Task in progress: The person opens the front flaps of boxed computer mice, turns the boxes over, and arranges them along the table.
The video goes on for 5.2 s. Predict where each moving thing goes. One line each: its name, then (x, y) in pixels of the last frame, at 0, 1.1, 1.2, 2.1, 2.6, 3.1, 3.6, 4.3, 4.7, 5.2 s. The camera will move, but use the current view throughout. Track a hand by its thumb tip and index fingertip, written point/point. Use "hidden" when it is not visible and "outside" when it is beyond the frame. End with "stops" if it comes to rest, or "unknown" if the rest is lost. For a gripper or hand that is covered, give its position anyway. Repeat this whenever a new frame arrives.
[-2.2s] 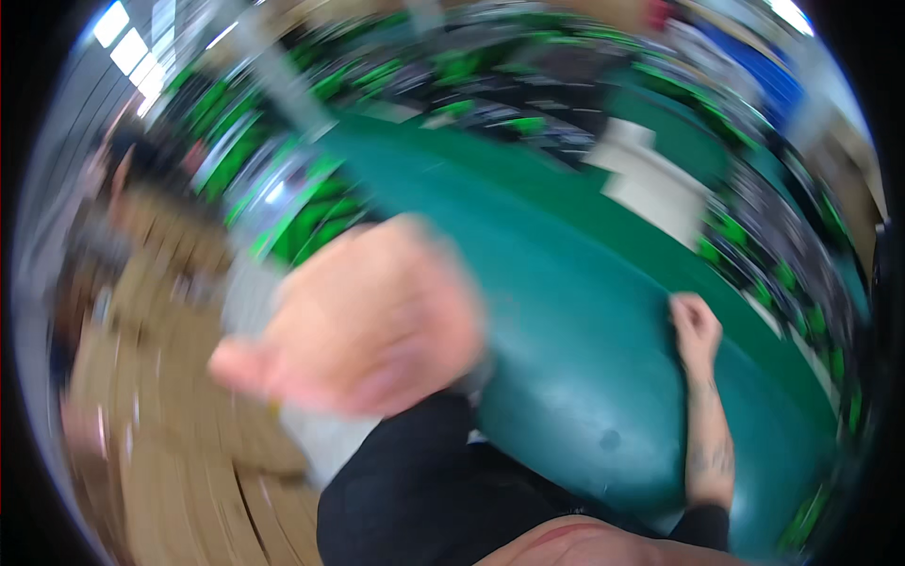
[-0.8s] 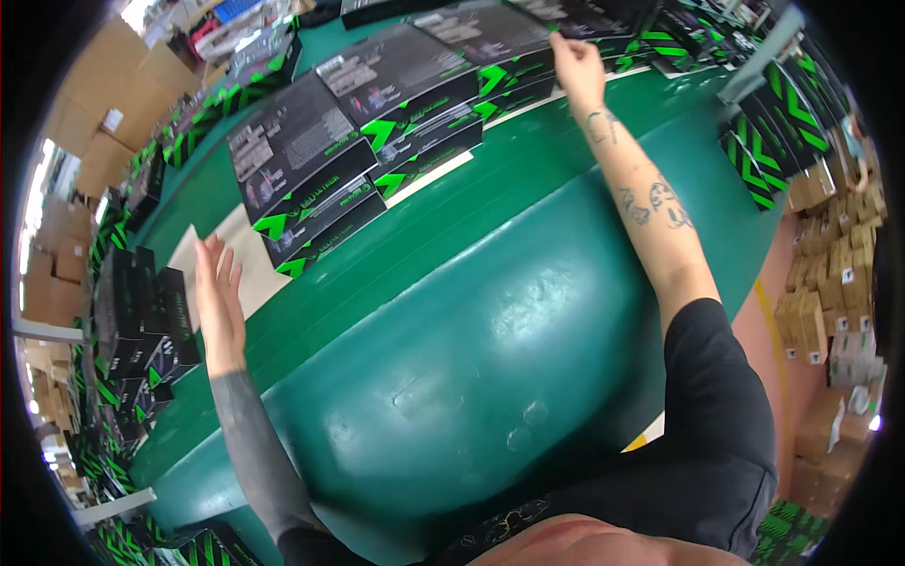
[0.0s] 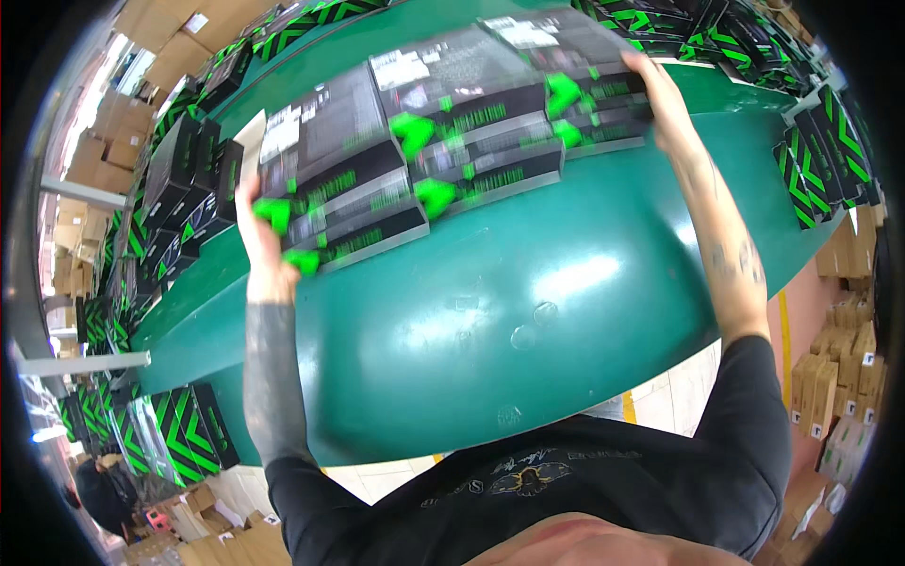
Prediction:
black and green gaming mouse box: (328, 149) (339, 354) (356, 327) (323, 300) (323, 300) (323, 300) (323, 300) (323, 300) (323, 300) hidden
black and green gaming mouse box: (460, 88) (406, 204) (406, 204) (430, 165) (462, 114) (569, 126) (457, 244) (470, 281) (447, 275) (447, 275)
black and green gaming mouse box: (570, 59) (528, 75) (543, 73) (586, 161) (550, 179) (564, 185) (580, 203) (566, 235) (581, 237) (594, 240)
black and green gaming mouse box: (488, 170) (485, 301) (485, 301) (485, 301) (485, 301) (485, 301) hidden hidden hidden hidden
black and green gaming mouse box: (601, 127) (607, 258) (607, 258) (607, 258) (607, 258) (607, 258) hidden hidden hidden hidden
left hand: (255, 175)/(283, 167) (406, 435)/(338, 341) (455, 419)/(423, 326) (496, 234)/(404, 128) (502, 202)/(476, 99) (540, 222)/(584, 150) (519, 335)/(571, 291) (508, 390)/(481, 299) (583, 342)/(545, 272) (520, 357)/(509, 311)
right hand: (631, 56)/(624, 59) (728, 69)/(662, 44) (669, 76)/(628, 11) (703, 183)/(695, 154) (629, 122)/(614, 111) (640, 125)/(623, 107) (634, 124)/(606, 99) (637, 133)/(613, 122) (653, 126)/(613, 129) (626, 158)/(610, 135)

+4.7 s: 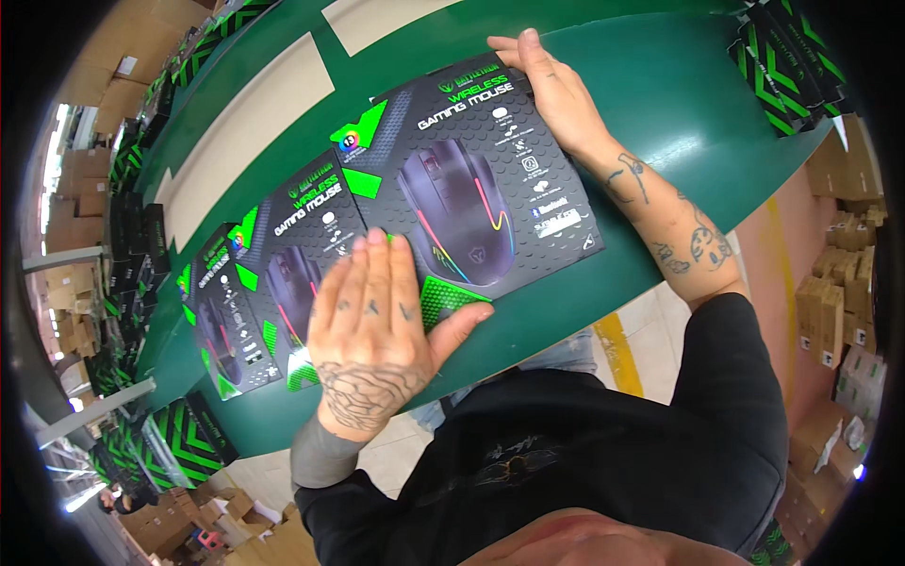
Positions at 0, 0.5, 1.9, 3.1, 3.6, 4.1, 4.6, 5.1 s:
black and green gaming mouse box: (219, 314) hidden (222, 329) hidden (256, 312) (273, 300) (288, 324) (283, 310)
black and green gaming mouse box: (294, 269) (294, 269) (334, 243) (321, 303) (327, 298) (332, 284) (364, 268) (370, 260)
black and green gaming mouse box: (470, 184) (468, 187) (449, 240) stops
left hand: (473, 304)/(395, 240) (372, 335)/(341, 294) (337, 339)/(247, 309) (301, 412)/(305, 396) (281, 394)/(208, 357) (220, 393)/(226, 392) (243, 418)/(223, 398) (271, 394)/(219, 372)
right hand: (523, 39)/(496, 57) (487, 85)/(476, 65) (295, 208)/(302, 143) (232, 227)/(226, 206) (266, 242)/(248, 183) (286, 255)/(282, 190) (299, 238)/(289, 181) (291, 193)/(268, 149)

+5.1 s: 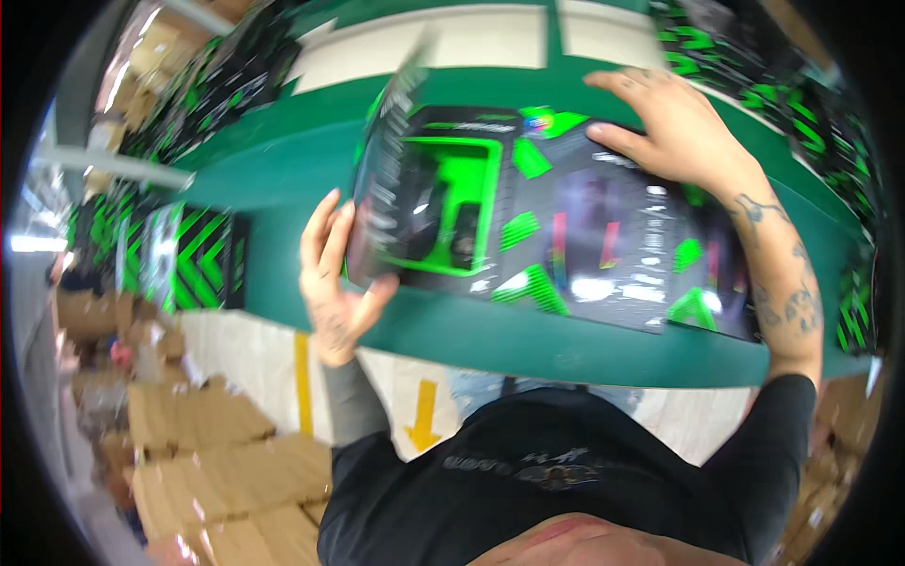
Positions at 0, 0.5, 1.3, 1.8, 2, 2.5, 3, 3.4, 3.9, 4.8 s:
black and green gaming mouse box: (438, 201) (430, 194) (353, 26) stops
black and green gaming mouse box: (594, 226) (593, 224) (442, 16) stops
black and green gaming mouse box: (714, 269) (730, 255) (547, 19) stops
black and green gaming mouse box: hidden hidden (444, 188) (379, 161) (386, 198) (417, 184) (443, 181) (443, 181) (443, 181) (401, 194)
black and green gaming mouse box: hidden hidden (583, 194) (559, 162) (552, 218) (552, 218) (568, 217) (333, 199) (520, 238) (537, 228)
black and green gaming mouse box: hidden (703, 144) (699, 213) (713, 168) (695, 243) (672, 245) (711, 273) (693, 271) (707, 248) (672, 242)
left hand: (405, 272)/(353, 206) (409, 296)/(362, 200) (348, 178)/(334, 162) (309, 170)/(323, 148) (255, 214)/(245, 186) (475, 309)/(481, 205) (498, 283)/(482, 222) (420, 297)/(413, 274) (418, 346)/(413, 330) (339, 241)/(328, 215)
right hand: (605, 128)/(604, 79) (707, 365)/(752, 284) (746, 191)/(758, 171) (758, 178)/(770, 158) (819, 241)/(788, 213) (707, 242)/(727, 207) (714, 169)/(676, 103) (611, 201)/(592, 126) (808, 151)/(765, 114) (737, 170)/(727, 158)

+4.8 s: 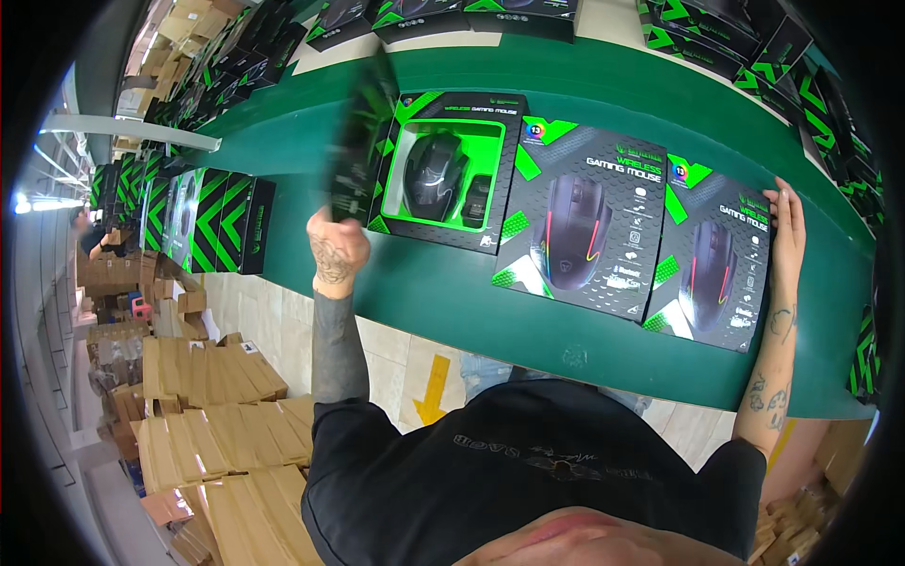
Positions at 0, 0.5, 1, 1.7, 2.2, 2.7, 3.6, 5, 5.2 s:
black and green gaming mouse box: (445, 170) (444, 198) (466, 203) (243, 90) (286, 55) stops
black and green gaming mouse box: (583, 219) (583, 219) (583, 219) (370, 31) outside stops
black and green gaming mouse box: (711, 255) (734, 263) (726, 263) (572, 24) outside stops
black and green gaming mouse box: hidden hidden hidden hidden (752, 36) (752, 36) (752, 36) (733, 29) (738, 54)
black and green gaming mouse box: (735, 4) (735, 4) (735, 4) (735, 4) outside (751, 58) (733, 42) (779, 74) (781, 102)
black and green gaming mouse box: (655, 42) (655, 42) (655, 42) (655, 42) (655, 42) (655, 42) (655, 42) (581, 49) (553, 83)
black and green gaming mouse box: hidden hidden hidden hidden (749, 76) (749, 76) (749, 76) (721, 78) (720, 112)
black and green gaming mouse box: hidden hidden hidden hidden hidden hidden (784, 121) (790, 118) (794, 156)
left hand: (376, 212)/(367, 184) (376, 260)/(365, 246) (389, 285)/(367, 223) (223, 135)/(203, 113) (397, 13)/outside outside (764, 106)/(782, 69) outside outside
right hand: (784, 193)/(775, 179) (786, 195)/(780, 181) (767, 288)/(771, 254) (731, 91)/(750, 13) unknown

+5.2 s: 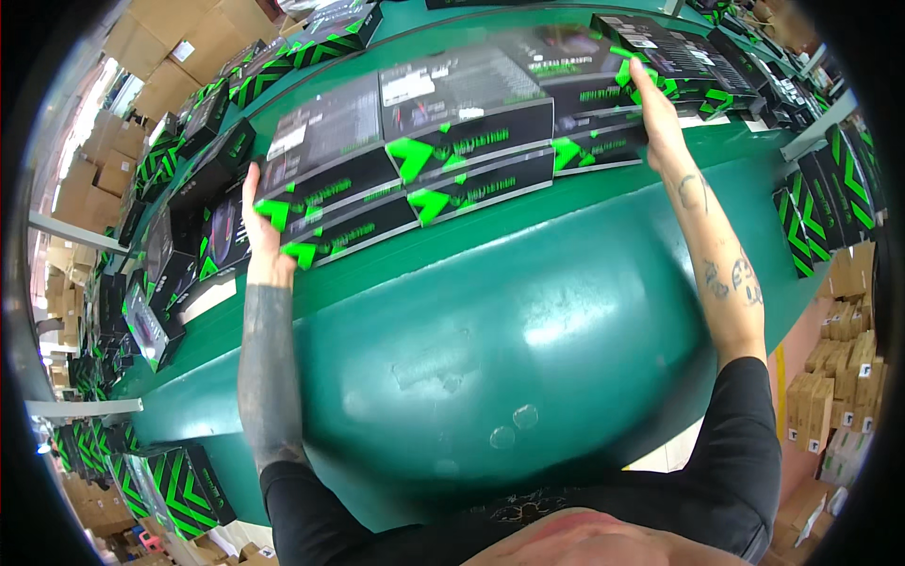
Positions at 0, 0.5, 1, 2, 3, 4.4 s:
black and green gaming mouse box: (325, 149) (311, 445) (324, 442) (324, 437) (323, 438) (307, 432)
black and green gaming mouse box: (464, 110) (457, 407) (467, 392) (462, 383) (484, 377) (407, 293)
black and green gaming mouse box: (580, 71) (611, 339) (617, 312) (613, 310) (625, 318) (692, 310)
black and green gaming mouse box: (351, 236) hidden hidden hidden hidden (367, 479)
black and green gaming mouse box: (484, 188) hidden hidden hidden hidden (467, 435)
black and green gaming mouse box: (598, 149) (622, 419) (628, 401) (620, 402) (643, 403) (565, 410)
left hand: (253, 171)/(285, 161) (258, 444)/(272, 420) (250, 427)/(269, 399) (262, 429)/(283, 398) (279, 429)/(291, 396) (251, 465)/(246, 454)
right hand: (639, 65)/(633, 76) (701, 317)/(683, 275) (708, 255)/(659, 254) (677, 262)/(644, 276) (705, 252)/(670, 245) (725, 301)/(752, 267)

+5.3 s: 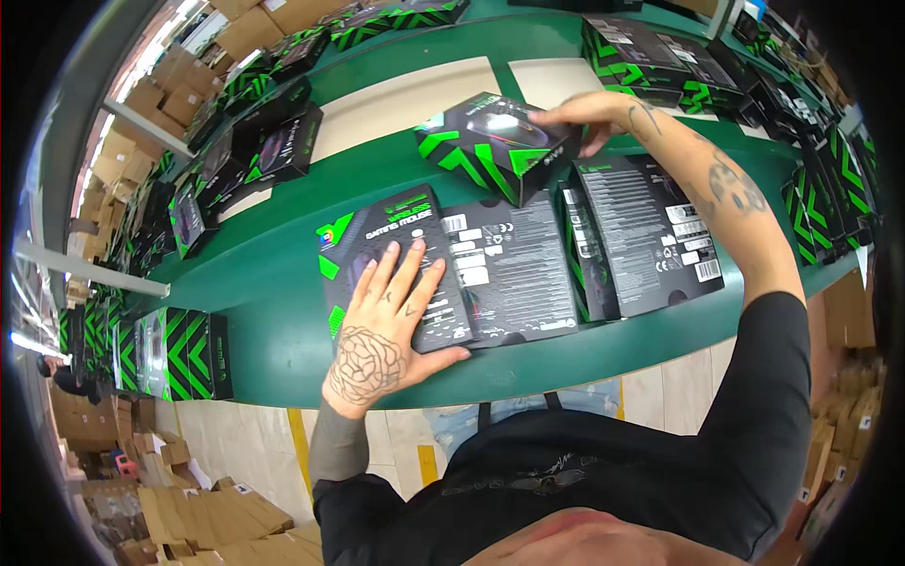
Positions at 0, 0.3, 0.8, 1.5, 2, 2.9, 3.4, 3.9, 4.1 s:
black and green gaming mouse box: (392, 276) (365, 288) (358, 293) (393, 260) (403, 258) stops
black and green gaming mouse box: (495, 144) (478, 126) (526, 257) (527, 258) (548, 280) (522, 263) (531, 257) (515, 280) (514, 281)
black and green gaming mouse box: (651, 233) (651, 233) (655, 231) (717, 243) (673, 252) (652, 244) (640, 253) (655, 266) (666, 251)
left hand: (457, 353)/(439, 263) (432, 362)/(408, 279) (358, 325)/(316, 273) (481, 362)/(479, 284) (511, 360)/(527, 308) (553, 333)/(539, 215) (543, 348)/(523, 258) (394, 406)/(347, 406) (414, 384)/(408, 417)
right hand: (538, 121)/(559, 123) (513, 94)/(516, 89) (661, 175)/(649, 129) (760, 227)/(766, 192) (701, 210)/(698, 171) (651, 184)/(654, 151) (725, 163)/(709, 150) (735, 158)/(717, 153) (742, 149)/(726, 144)

